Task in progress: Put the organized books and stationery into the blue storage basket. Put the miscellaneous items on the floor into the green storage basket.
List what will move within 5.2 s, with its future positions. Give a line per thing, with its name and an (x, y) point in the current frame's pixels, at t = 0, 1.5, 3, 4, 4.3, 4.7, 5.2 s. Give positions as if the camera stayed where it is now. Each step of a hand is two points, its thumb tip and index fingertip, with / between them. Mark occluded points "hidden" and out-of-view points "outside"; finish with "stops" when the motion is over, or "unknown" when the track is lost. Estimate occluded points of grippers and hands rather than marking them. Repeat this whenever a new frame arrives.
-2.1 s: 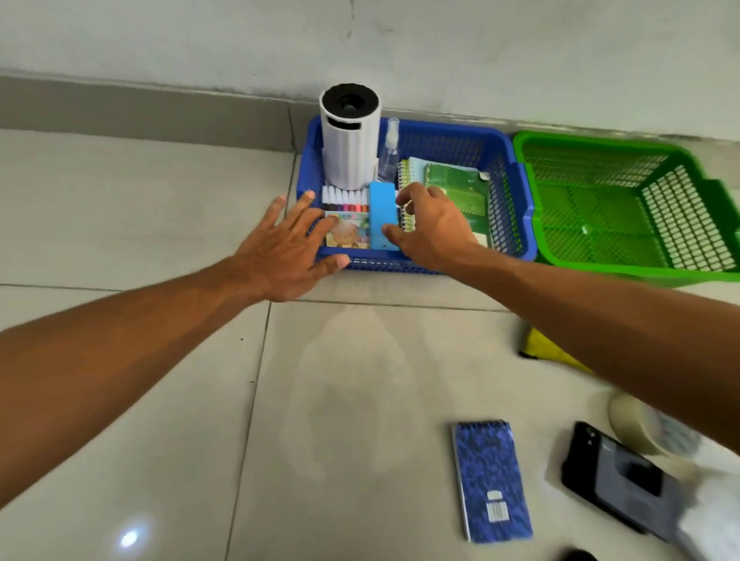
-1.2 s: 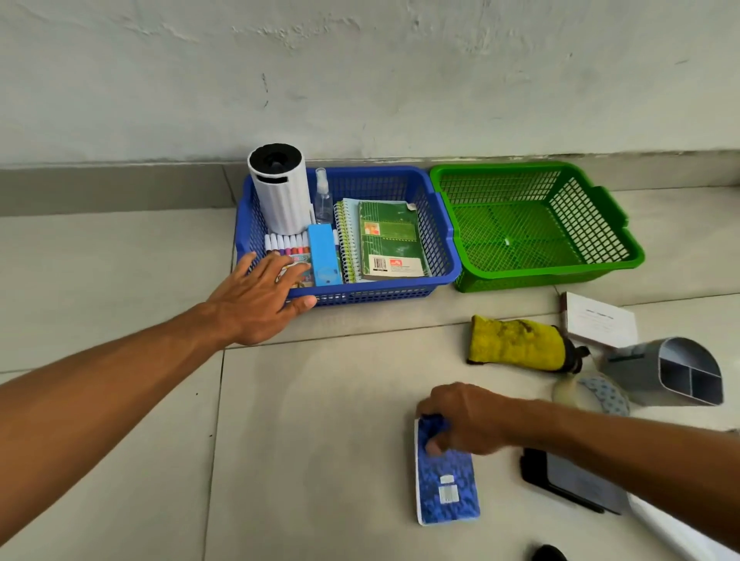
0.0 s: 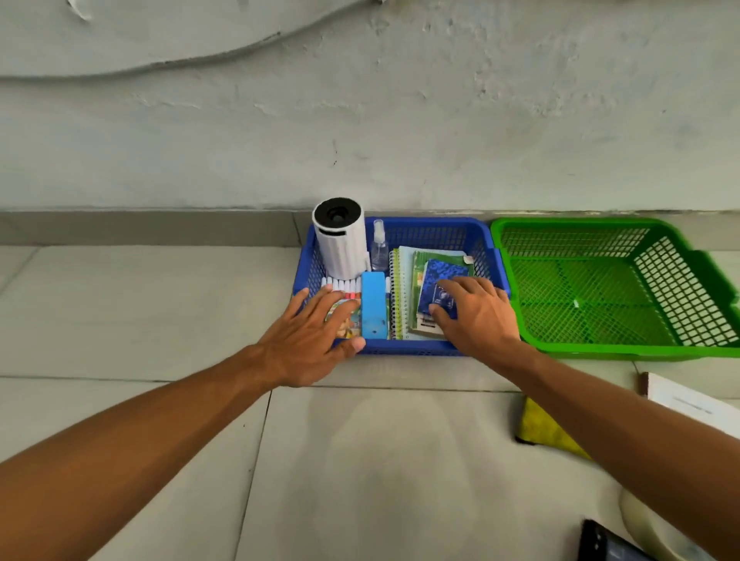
small blue patterned notepad: (441, 287) (480, 277) stops
white translucent plastic container: outside outside outside (591, 270) (557, 281) (540, 276) (561, 268)
left hand: (360, 338)/(354, 296) (620, 381)/(639, 345) (616, 375)/(641, 331) (548, 227)/(537, 205) (547, 270)/(555, 228) (523, 277)/(532, 236) (567, 296)/(574, 265)
right hand: (431, 304)/(442, 278) (631, 419)/(636, 370) outside (659, 293)/(654, 281) (590, 252)/(598, 236) (531, 298)/(573, 254) (580, 293)/(596, 272)

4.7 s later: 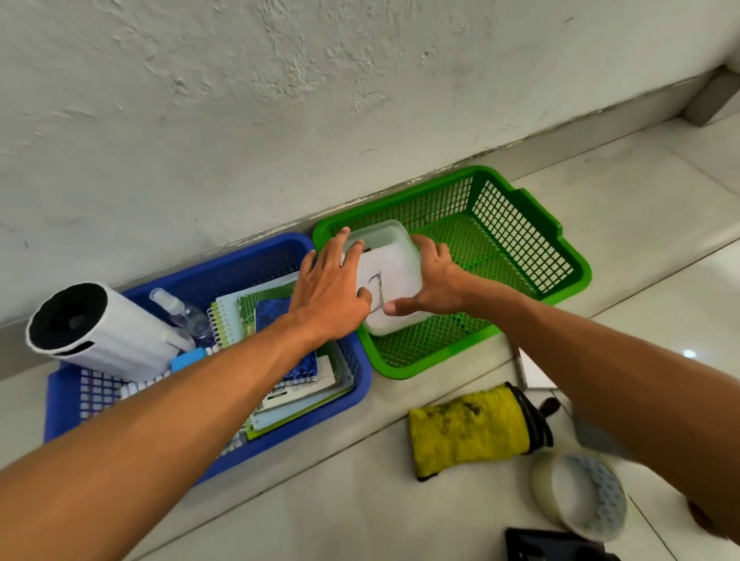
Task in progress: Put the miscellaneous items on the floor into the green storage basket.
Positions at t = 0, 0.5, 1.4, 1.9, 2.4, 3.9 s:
yellow cloth pouch with black trim: (476, 429) (476, 429) (479, 429) (500, 330) (439, 306) (440, 330)
left hand: (367, 288)/(360, 235) (412, 303)/(408, 260) (463, 416)/(454, 381) (457, 369)/(457, 370) (405, 368)/(374, 308) (402, 360)/(366, 311)
right hand: (383, 309)/(413, 235) (424, 296)/(432, 262) (519, 422)/(497, 395) (560, 303)/(527, 282) (487, 290)/(473, 273) (532, 275)/(533, 278)

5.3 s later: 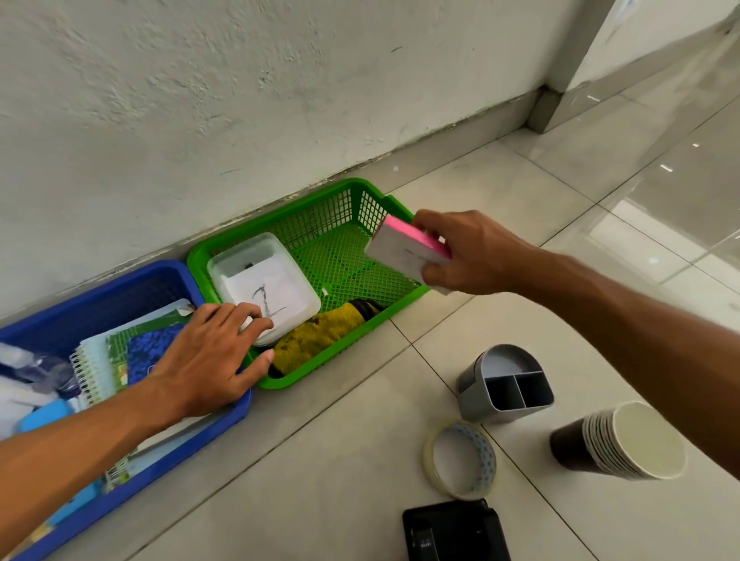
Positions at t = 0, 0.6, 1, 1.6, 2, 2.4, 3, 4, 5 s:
pink and white flat box: (407, 251) (355, 252) (363, 258) (380, 279) stops
grey divided pen holder: (505, 385) (505, 385) (505, 385) (505, 385) (505, 385) (501, 407) (431, 283) (340, 217) (345, 214)
left hand: (271, 350)/(259, 332) (269, 353)/(261, 333) (274, 351)/(267, 331) (275, 355)/(265, 331) (273, 352)/(263, 331) (269, 354)/(271, 316) (272, 353)/(278, 307) (272, 351)/(272, 313) (268, 350)/(261, 329)
right hand: (421, 269)/(413, 239) (367, 260)/(338, 235) (357, 285)/(341, 248) (386, 283)/(373, 229) (475, 389)/(449, 309) (530, 418)/(462, 366) (439, 293)/(417, 224) (319, 197)/(357, 188) (334, 223)/(373, 203)

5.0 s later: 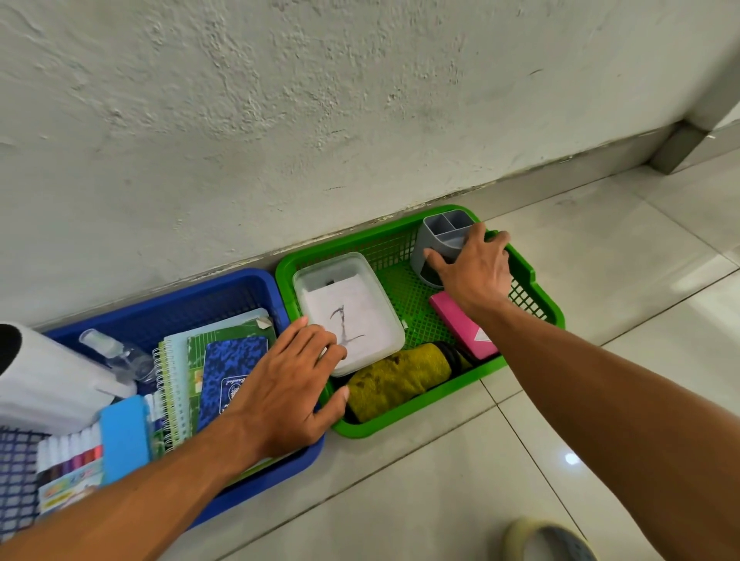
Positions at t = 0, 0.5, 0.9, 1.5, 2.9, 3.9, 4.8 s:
black hole punch: outside outside outside outside outside (401, 288) (431, 333)
left hand: (347, 388)/(340, 360) (352, 394)/(352, 342) (354, 398)/(353, 345) (352, 395)/(350, 344) (348, 394)/(345, 347) (347, 390)/(346, 346) (354, 392)/(350, 351)
right hand: (428, 252)/(473, 236) (452, 316)/(471, 253) (538, 440)/(528, 376) outside outside/(450, 552) (385, 294)/(404, 248) (476, 329)/(471, 289)

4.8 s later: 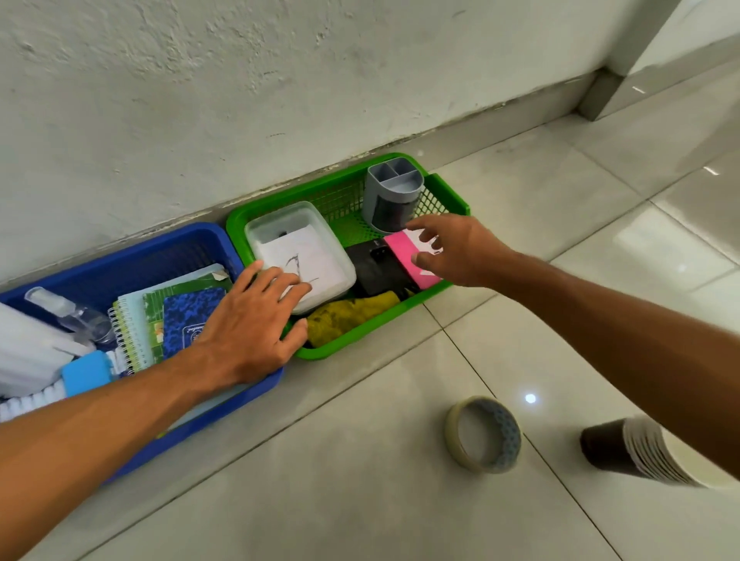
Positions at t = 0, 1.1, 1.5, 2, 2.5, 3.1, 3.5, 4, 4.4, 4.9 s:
stack of brown paper cups: (650, 452) (618, 423) (464, 215) (345, 190) (332, 192) stops
roll of beige tape: (483, 435) (483, 435) (483, 435) (483, 435) (483, 435) (483, 435) (479, 432) (448, 360) (384, 239) (353, 227)
left hand: (306, 321)/(301, 290) (398, 348)/(413, 298) (350, 320)/(354, 276) (305, 318)/(304, 283) (308, 317)/(305, 283) (325, 344)/(335, 290) (345, 352)/(357, 292) (345, 343)/(353, 288) (328, 301)/(316, 256) (318, 301)/(306, 262)
right hand: (412, 257)/(407, 224) (618, 434)/(589, 369) (469, 221)/(477, 162) (330, 205)/(326, 147) (326, 206)/(315, 159) (390, 316)/(378, 252) (473, 471)/(457, 392) (457, 405)/(448, 358) (375, 258)/(381, 225) (333, 224)/(357, 182)

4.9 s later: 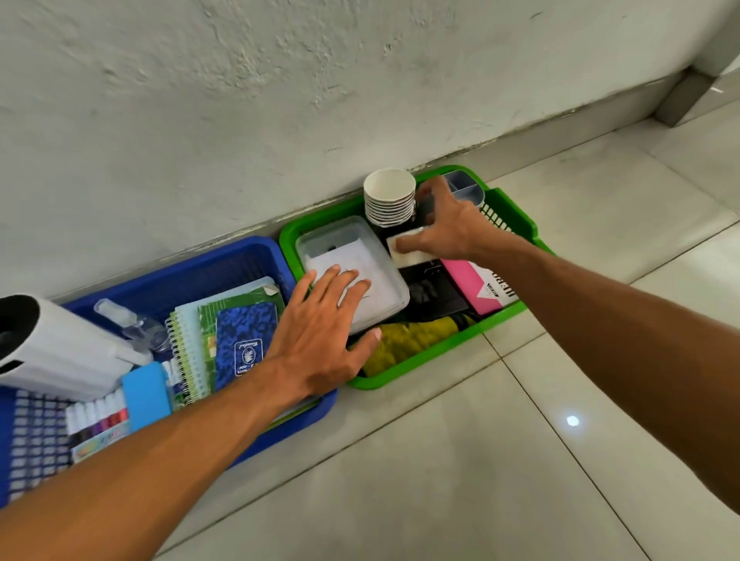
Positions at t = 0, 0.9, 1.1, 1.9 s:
right hand: (394, 243)/(420, 198) (395, 253)/(427, 208) (396, 257)/(424, 218) (422, 303)/(449, 267)

